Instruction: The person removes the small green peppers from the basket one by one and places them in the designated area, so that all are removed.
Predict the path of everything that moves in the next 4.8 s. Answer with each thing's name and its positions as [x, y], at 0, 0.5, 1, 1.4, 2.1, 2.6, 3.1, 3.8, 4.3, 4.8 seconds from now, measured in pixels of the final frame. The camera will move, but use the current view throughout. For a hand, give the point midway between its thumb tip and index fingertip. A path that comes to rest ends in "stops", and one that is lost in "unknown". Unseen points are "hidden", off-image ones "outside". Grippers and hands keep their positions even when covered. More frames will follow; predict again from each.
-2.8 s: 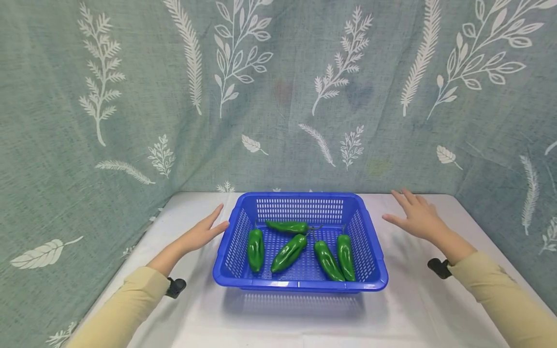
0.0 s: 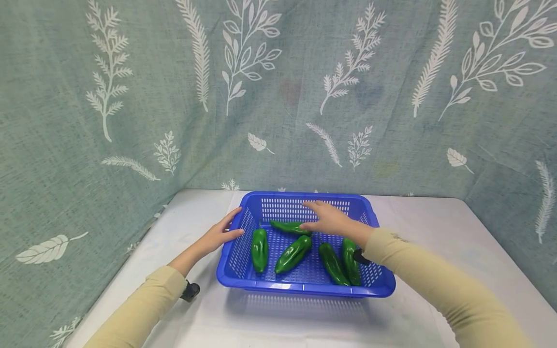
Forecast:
right hand: [290, 214] [288, 218] [288, 224] [291, 226] [296, 228] [295, 229] [291, 232] [287, 233] [288, 229] [288, 223]

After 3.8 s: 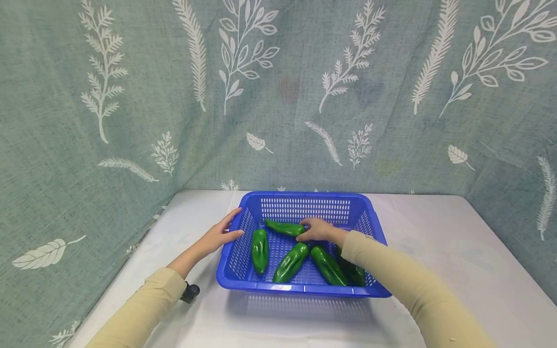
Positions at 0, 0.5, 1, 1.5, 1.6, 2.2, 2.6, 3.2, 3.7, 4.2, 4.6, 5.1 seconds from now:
green pepper: [286, 229] [285, 228] [286, 223] [287, 221] [287, 221] [294, 214] [298, 216] [312, 207] [337, 197] [369, 194] [388, 195] [403, 196]
right hand: [287, 233] [288, 229] [288, 223] [288, 220] [289, 219] [299, 207] [305, 200] [320, 199] [347, 190] [380, 189] [400, 192] [413, 197]

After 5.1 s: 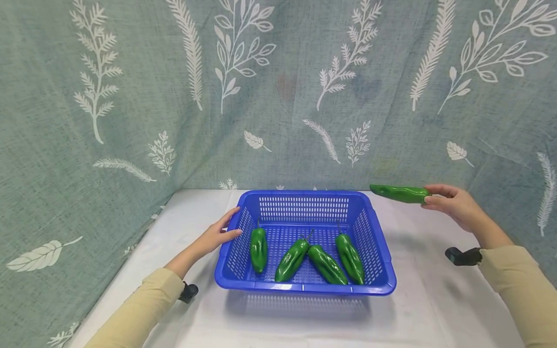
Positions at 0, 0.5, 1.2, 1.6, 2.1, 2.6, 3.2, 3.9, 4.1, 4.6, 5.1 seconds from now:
green pepper: [401, 194] [405, 206] [406, 219] [407, 219] [408, 220] [408, 220] [397, 225] [397, 225] [397, 225] [395, 224] [401, 228]
right hand: [412, 194] [411, 206] [411, 218] [414, 219] [412, 222] [410, 226] [405, 219] [394, 219] [392, 221] [389, 227] [387, 230]

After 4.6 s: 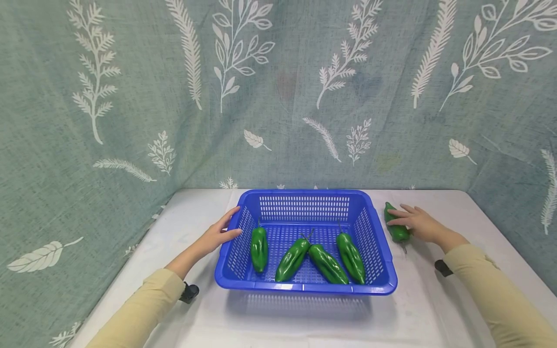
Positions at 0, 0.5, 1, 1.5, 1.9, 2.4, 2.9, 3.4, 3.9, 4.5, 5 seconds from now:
green pepper: [396, 223] [402, 227] [404, 220] [413, 220] [409, 224] [402, 230] stops
right hand: [390, 226] [388, 229] [394, 222] [397, 215] [396, 218] [392, 224] [393, 225] [399, 223] [401, 209] [383, 190] [347, 192]

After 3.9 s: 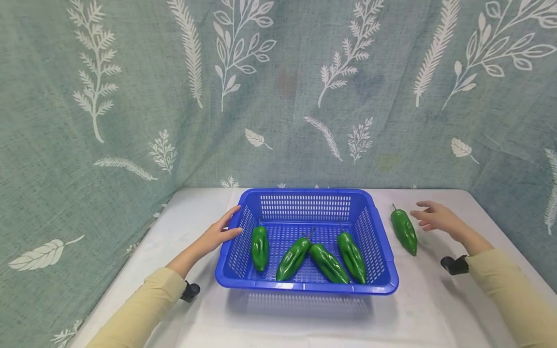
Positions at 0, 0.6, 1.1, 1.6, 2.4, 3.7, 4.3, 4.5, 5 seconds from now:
green pepper: [329, 263] [329, 263] [329, 263] [329, 263] [329, 263] [328, 265] [328, 260] [328, 257] [330, 251]
right hand: [403, 209] [384, 189] [348, 192] [318, 210] [304, 238] [305, 256] [302, 247] [303, 244] [307, 236]

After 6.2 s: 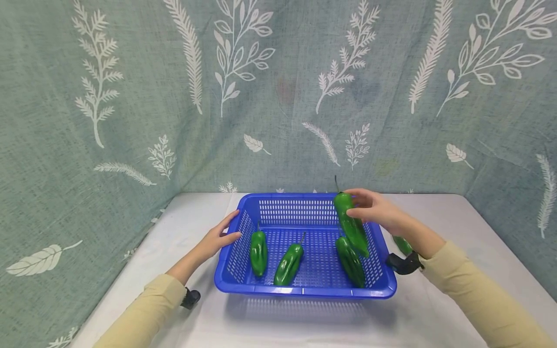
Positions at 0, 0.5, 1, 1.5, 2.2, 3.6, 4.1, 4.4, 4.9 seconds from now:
green pepper: [351, 223] [365, 218] [382, 216] [398, 214] [413, 214] [421, 226] [419, 230] stops
right hand: [334, 202] [351, 196] [371, 194] [386, 194] [402, 193] [410, 207] [408, 214] [408, 217] [406, 218]

